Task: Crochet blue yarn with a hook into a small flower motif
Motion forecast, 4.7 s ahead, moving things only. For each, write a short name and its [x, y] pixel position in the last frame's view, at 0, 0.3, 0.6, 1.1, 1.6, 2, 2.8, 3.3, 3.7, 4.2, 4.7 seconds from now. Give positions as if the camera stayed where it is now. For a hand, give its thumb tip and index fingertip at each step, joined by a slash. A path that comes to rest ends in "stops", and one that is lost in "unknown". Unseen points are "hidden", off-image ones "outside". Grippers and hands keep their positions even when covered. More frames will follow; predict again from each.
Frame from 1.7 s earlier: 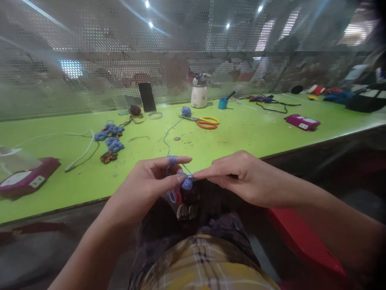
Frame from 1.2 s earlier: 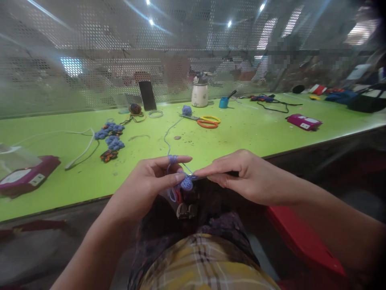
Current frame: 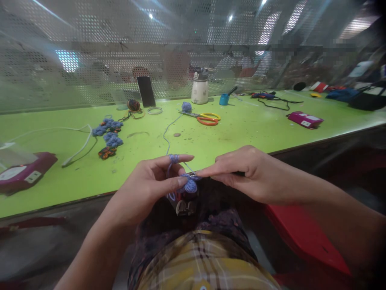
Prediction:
blue crocheted flower motif: [190, 185] [190, 185] [191, 183] [191, 160] [192, 168] [190, 170] [195, 176] [191, 179] [190, 182] stops
crochet hook: [201, 173] [201, 174] [198, 174] hidden hidden hidden [207, 167] [205, 168] [202, 170] [201, 171] [197, 171]
left hand: [191, 180]/[193, 159] [191, 179]/[193, 160] [193, 177]/[193, 158] [191, 166]/[191, 145] [194, 166]/[196, 147] [190, 164]/[191, 160] [196, 175]/[199, 153] [197, 167]/[196, 152] [194, 174]/[194, 157] [194, 172]/[194, 157] [191, 171]/[196, 160]
right hand: [215, 176]/[194, 181] [215, 175]/[193, 184] [220, 177]/[196, 181] [194, 167]/[186, 160] [217, 171]/[194, 163] [221, 169]/[196, 164] [210, 171]/[196, 162] [204, 173]/[191, 164] [201, 172]/[191, 165] [198, 175]/[188, 168] [191, 172]/[184, 166]

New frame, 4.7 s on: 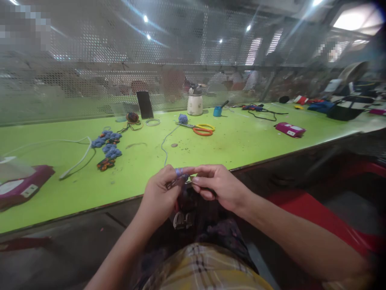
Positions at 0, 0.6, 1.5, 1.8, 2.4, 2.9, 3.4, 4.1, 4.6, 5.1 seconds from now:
blue crocheted flower motif: [188, 192] [189, 195] [186, 200] [186, 200] [188, 196] [189, 197] [189, 194] [187, 195] [192, 183] [190, 191]
crochet hook: [194, 180] [203, 181] [209, 182] [209, 183] [201, 186] [198, 184] [198, 182] [200, 181] [196, 168] [205, 177]
left hand: [188, 181]/[193, 170] [193, 185]/[189, 167] [189, 193]/[186, 183] [186, 192]/[183, 190] [190, 189]/[182, 179] [192, 187]/[177, 154] [191, 189]/[177, 155] [193, 189]/[184, 158] [191, 178]/[183, 154] [194, 185]/[194, 161]
right hand: [189, 182]/[182, 176] [200, 185]/[192, 173] [212, 183]/[205, 184] [212, 185]/[204, 186] [203, 189]/[200, 189] [200, 188]/[198, 189] [199, 186]/[190, 177] [195, 187]/[186, 183] [197, 171]/[196, 170] [206, 182]/[193, 174]

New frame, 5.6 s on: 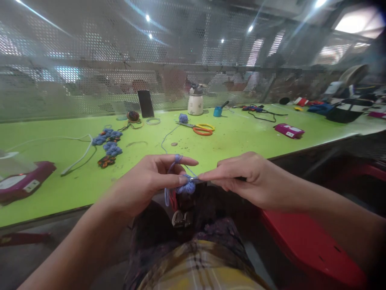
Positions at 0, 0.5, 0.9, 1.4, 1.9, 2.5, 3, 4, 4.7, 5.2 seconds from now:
blue crocheted flower motif: [188, 187] [192, 190] [191, 180] [195, 165] [190, 172] [196, 179] [195, 180] [192, 180] [189, 183] [191, 183]
crochet hook: [203, 180] [201, 181] [196, 174] [197, 159] [197, 167] [209, 169] [209, 171] [208, 171] [216, 172] [209, 174]
left hand: [192, 181]/[197, 164] [198, 183]/[200, 168] [193, 177]/[196, 162] [200, 162]/[190, 141] [195, 166]/[197, 160] [200, 175]/[202, 151] [203, 169]/[197, 145] [196, 170]/[189, 144] [191, 174]/[183, 150] [195, 174]/[191, 160]
right hand: [216, 180]/[195, 184] [224, 179]/[198, 189] [217, 176]/[195, 178] [199, 167]/[191, 160] [224, 171]/[198, 165] [214, 176]/[197, 168] [210, 178]/[196, 169] [206, 173]/[196, 153] [215, 175]/[202, 158] [208, 180]/[193, 167]

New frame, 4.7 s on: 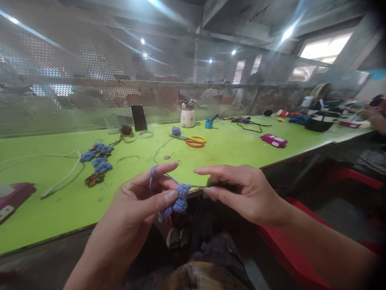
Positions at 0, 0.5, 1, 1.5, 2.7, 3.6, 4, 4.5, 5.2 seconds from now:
blue crocheted flower motif: [180, 201] [182, 200] [185, 197] [186, 192] [182, 191] [186, 196] [184, 194] [182, 188] [183, 192]
crochet hook: [206, 187] [200, 190] [194, 185] [191, 180] [187, 185] [194, 188] [197, 188] [201, 187] [198, 190]
left hand: [181, 191]/[174, 167] [185, 190]/[182, 176] [187, 194]/[181, 170] [187, 190]/[177, 165] [183, 193]/[176, 168] [187, 196]/[179, 170] [187, 192]/[177, 169] [183, 191]/[174, 168] [186, 190]/[177, 168]
right hand: [206, 190]/[192, 174] [199, 196]/[184, 182] [195, 188]/[182, 173] [189, 183]/[180, 173] [186, 187]/[175, 178] [191, 191]/[179, 181] [197, 193]/[182, 183] [204, 190]/[182, 182] [203, 194]/[182, 186]

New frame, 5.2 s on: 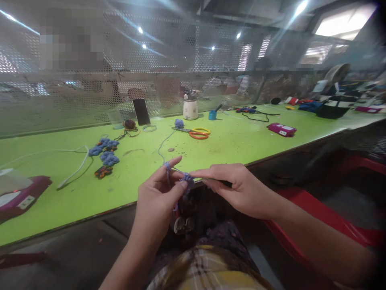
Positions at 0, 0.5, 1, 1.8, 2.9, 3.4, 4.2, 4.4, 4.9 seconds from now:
blue crocheted flower motif: [188, 181] [188, 182] [189, 184] [189, 186] [191, 190] [189, 185] [189, 190] stops
crochet hook: [203, 179] [201, 180] [201, 181] [199, 183] [201, 178] [196, 180] [209, 176] [214, 175] [214, 177]
left hand: [191, 179]/[181, 158] [192, 181]/[183, 158] [192, 183]/[183, 158] [193, 184]/[186, 158] [194, 184]/[186, 155] [189, 187]/[190, 152] [191, 186]/[183, 158] [194, 186]/[184, 158] [192, 187]/[186, 161]
right hand: [207, 183]/[186, 175] [209, 184]/[188, 179] [211, 184]/[190, 180] [212, 184]/[191, 181] [201, 181]/[191, 175] [194, 185]/[188, 180] [208, 180]/[196, 169] [212, 179]/[199, 172] [213, 182]/[200, 173]

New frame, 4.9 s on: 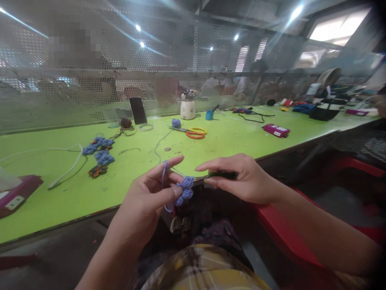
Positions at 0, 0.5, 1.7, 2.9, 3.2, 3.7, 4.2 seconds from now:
blue crocheted flower motif: [185, 190] [188, 192] [190, 193] [189, 197] [190, 199] [195, 208] [197, 211]
crochet hook: [209, 176] [201, 183] [196, 181] [202, 183] [207, 183] [211, 185] [214, 188]
left hand: [187, 186]/[182, 160] [191, 190]/[191, 169] [192, 190]/[186, 162] [195, 185]/[186, 163] [197, 185]/[188, 163] [204, 194]/[191, 164] [205, 200]/[194, 167]
right hand: [208, 181]/[195, 173] [204, 190]/[194, 180] [196, 185]/[188, 178] [199, 187]/[192, 182] [206, 187]/[200, 186] [215, 187]/[203, 192] [227, 186]/[212, 191]

